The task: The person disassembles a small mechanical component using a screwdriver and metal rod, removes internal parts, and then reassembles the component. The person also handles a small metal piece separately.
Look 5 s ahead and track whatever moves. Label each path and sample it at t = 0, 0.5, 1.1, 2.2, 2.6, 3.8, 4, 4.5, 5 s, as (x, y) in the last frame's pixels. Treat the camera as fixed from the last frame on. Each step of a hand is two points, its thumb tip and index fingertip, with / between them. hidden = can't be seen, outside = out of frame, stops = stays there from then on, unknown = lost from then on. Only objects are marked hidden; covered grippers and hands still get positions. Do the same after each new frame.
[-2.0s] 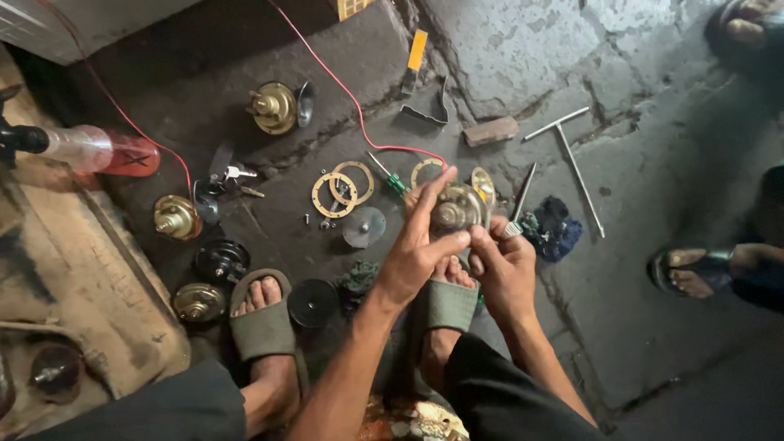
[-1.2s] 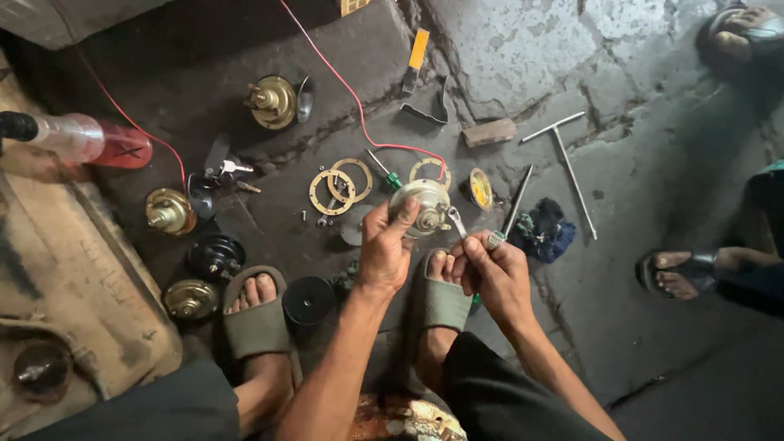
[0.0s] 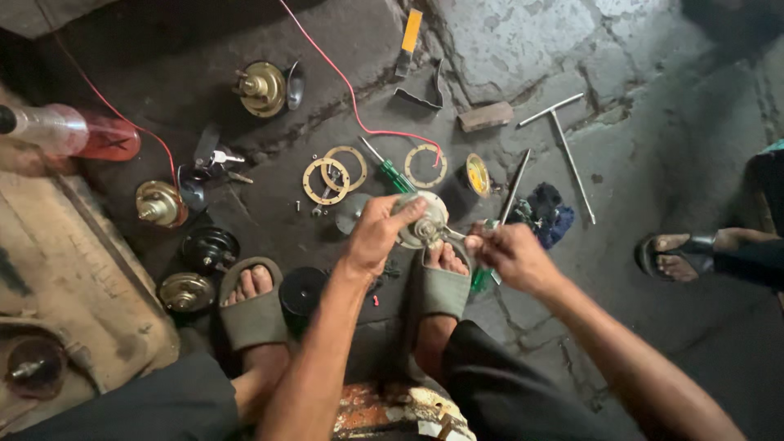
round metal horn housing: (421, 220) (414, 252) (411, 253) (415, 259) (409, 258) (411, 252) (415, 253) (408, 253) (417, 252)
silver ring spanner: (458, 236) (437, 258) (442, 236) (438, 240) (432, 233) (435, 227) (427, 243) (440, 164) (434, 240)
left hand: (422, 203)/(438, 211) (409, 238)/(419, 237) (407, 239)/(420, 242) (415, 247)/(426, 250) (412, 246)/(423, 246) (410, 240)/(420, 241) (413, 240)/(423, 242) (406, 239)/(416, 239) (408, 236)/(417, 237)
right hand: (469, 244)/(476, 255) (442, 267)/(437, 276) (445, 261)/(451, 267) (450, 265)/(447, 267) (449, 251)/(457, 245) (440, 249)/(450, 244) (448, 269)/(446, 284) (436, 234)/(443, 225) (435, 269)/(436, 271)

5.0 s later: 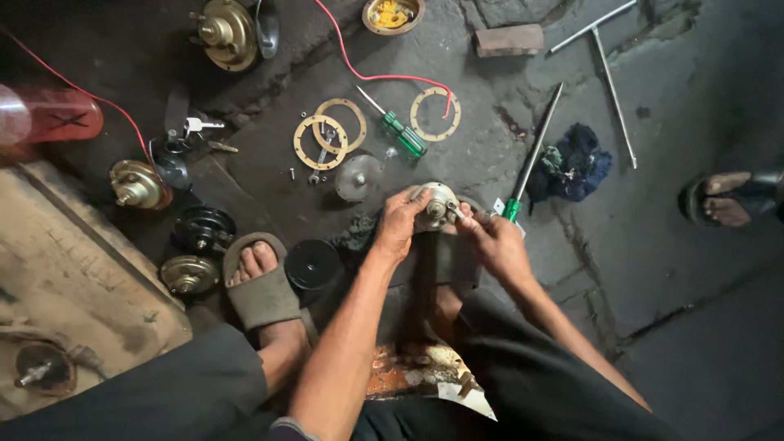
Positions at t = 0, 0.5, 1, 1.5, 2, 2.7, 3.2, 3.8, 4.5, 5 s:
round metal horn housing: (436, 206) (434, 207) (434, 198) (441, 196) (441, 197) (439, 195) stops
silver ring spanner: (459, 217) (488, 140) (509, 136) (529, 109) stops
T-handle socket wrench: (611, 86) (611, 86) (611, 86) (611, 86) (633, 79) (678, 120) (553, 147) (555, 143) (550, 132) (558, 149)
dark blue rag: (576, 165) (576, 165) (576, 165) (576, 165) (576, 165) (536, 168) (495, 149) stops
left hand: (426, 188)/(437, 188) (429, 192)/(440, 190) (427, 180)/(439, 180) (433, 180)/(444, 180) (434, 176)/(446, 178) (430, 173)/(443, 177) stops
right hand: (457, 223)/(458, 222) (467, 189)/(478, 176) (498, 156)/(502, 138) (456, 205)/(464, 192) (586, 75)/(591, 69) (678, 120)/(691, 116) (554, 140)/(566, 135) (561, 132)/(570, 129) (544, 123)/(555, 115) (561, 121)/(594, 74)

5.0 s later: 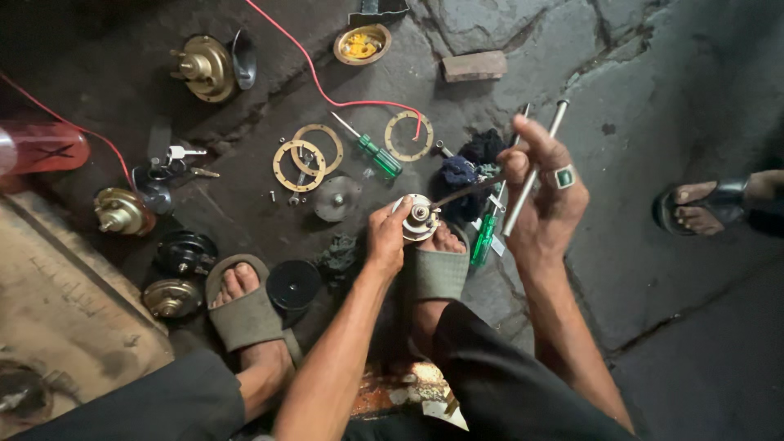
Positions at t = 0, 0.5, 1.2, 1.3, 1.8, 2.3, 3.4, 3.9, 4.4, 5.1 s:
round metal horn housing: (418, 217) (419, 215) (422, 197) (424, 200) (423, 207) (425, 209) (424, 206) (426, 205) (420, 209) (426, 201)
T-handle socket wrench: (496, 179) (508, 194) (617, 144) (601, 162) (490, 179) (519, 184) (506, 187) (499, 179) (484, 158) (489, 179)
left hand: (408, 199)/(422, 202) (409, 196)/(422, 198) (410, 185)/(422, 185) (417, 180)/(427, 180) (416, 188)/(428, 189) stops
right hand: (505, 153)/(529, 111) (581, 183)/(512, 184) (560, 162)/(513, 146) (625, 139)/(558, 131) (485, 151)/(487, 122) (510, 158)/(508, 162) (515, 149)/(492, 165) (498, 127)/(464, 137) (502, 141)/(467, 142) (536, 124)/(494, 145)

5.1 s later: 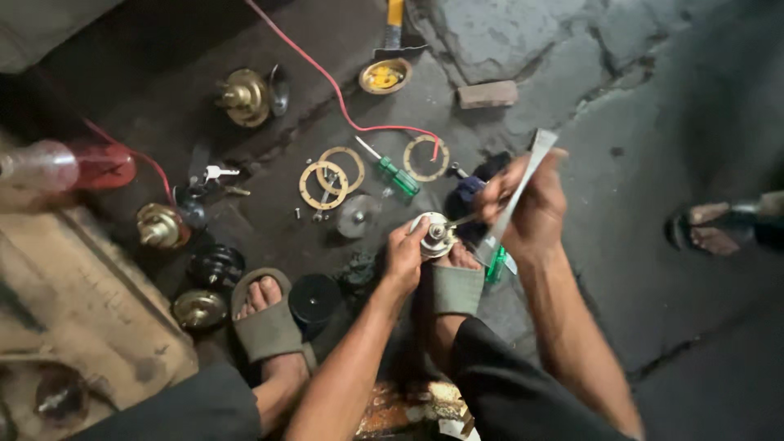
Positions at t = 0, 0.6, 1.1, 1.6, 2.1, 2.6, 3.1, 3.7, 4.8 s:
round metal horn housing: (434, 234) (431, 239) (433, 241) (410, 223) (404, 222) (402, 221) (401, 219) (425, 210) (412, 190)
T-handle socket wrench: (496, 206) (497, 193) (492, 192) (486, 181) (473, 189) (479, 203) (485, 211) (520, 245) (509, 253)
left hand: (423, 223)/(436, 225) (423, 223)/(437, 225) (423, 223)/(438, 225) (398, 212)/(411, 209) (391, 212)/(400, 207) (390, 213)/(396, 207) (392, 211)/(397, 206) (403, 207)/(401, 204) (419, 187)/(418, 179)
right hand: (536, 160)/(499, 178) (489, 186)/(504, 184) (475, 190)/(489, 187) (466, 178)/(472, 167) (455, 189)/(462, 174) (480, 217)/(485, 170) (574, 239)/(545, 158) (509, 202)/(469, 234) (513, 280)/(523, 277)

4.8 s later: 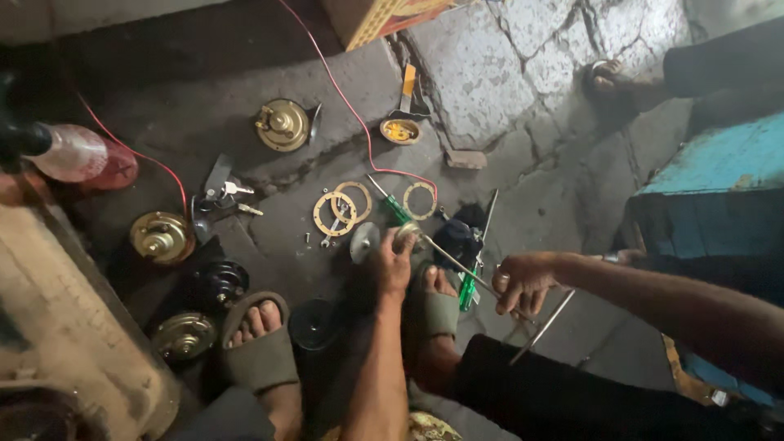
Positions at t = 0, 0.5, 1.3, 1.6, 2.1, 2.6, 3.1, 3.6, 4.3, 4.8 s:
round metal horn housing: (407, 236) (411, 225) (412, 233) (408, 236) (398, 254) (393, 283) (390, 278) (394, 273) (392, 283) (397, 280)
T-handle socket wrench: (492, 289) (489, 293) (488, 287) (489, 285) (496, 288) (480, 285) (474, 301) (468, 298) (453, 311) (510, 287)
left hand: (415, 234)/(410, 229) (420, 225)/(412, 218) (420, 231)/(413, 223) (416, 233)/(411, 226) (403, 246)/(396, 244) (387, 267)/(391, 270) stops
right hand: (499, 310)/(503, 309) (501, 305)/(495, 314) (495, 306)/(500, 300) (490, 301)/(491, 296) (503, 298)/(490, 285) (475, 297)/(462, 268) (471, 311)/(460, 288) (455, 317)/(448, 287) (453, 323)/(443, 299) (502, 292)/(507, 281)

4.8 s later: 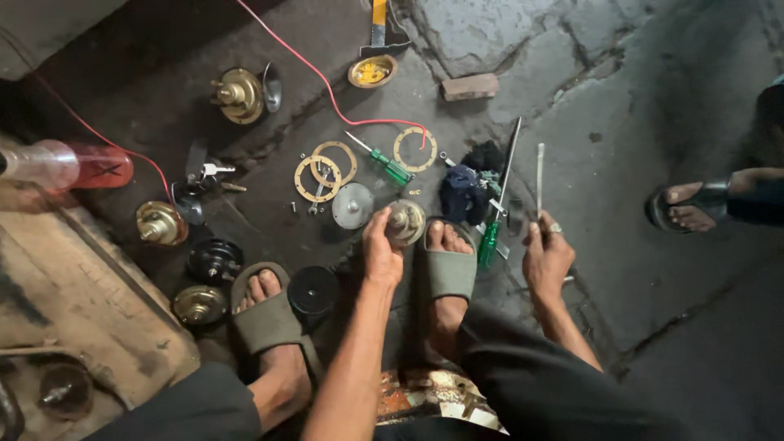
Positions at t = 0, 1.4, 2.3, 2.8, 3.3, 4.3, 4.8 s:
round metal horn housing: (404, 223) (396, 210) (384, 226) (384, 233) (384, 228) (390, 208) (393, 213)
T-handle socket wrench: (540, 220) (546, 192) stops
left hand: (385, 211)/(393, 208) (374, 203)/(390, 195) (366, 202)/(375, 206) (376, 209)/(383, 210) (380, 209)/(389, 209) (376, 189)/(391, 184) (380, 194)/(397, 189)
right hand: (535, 226)/(542, 212) (411, 206)/(410, 209) (393, 224)/(391, 221) (399, 228)/(397, 220) (394, 229)/(391, 223) (407, 210)/(406, 198) (396, 207)/(398, 207)

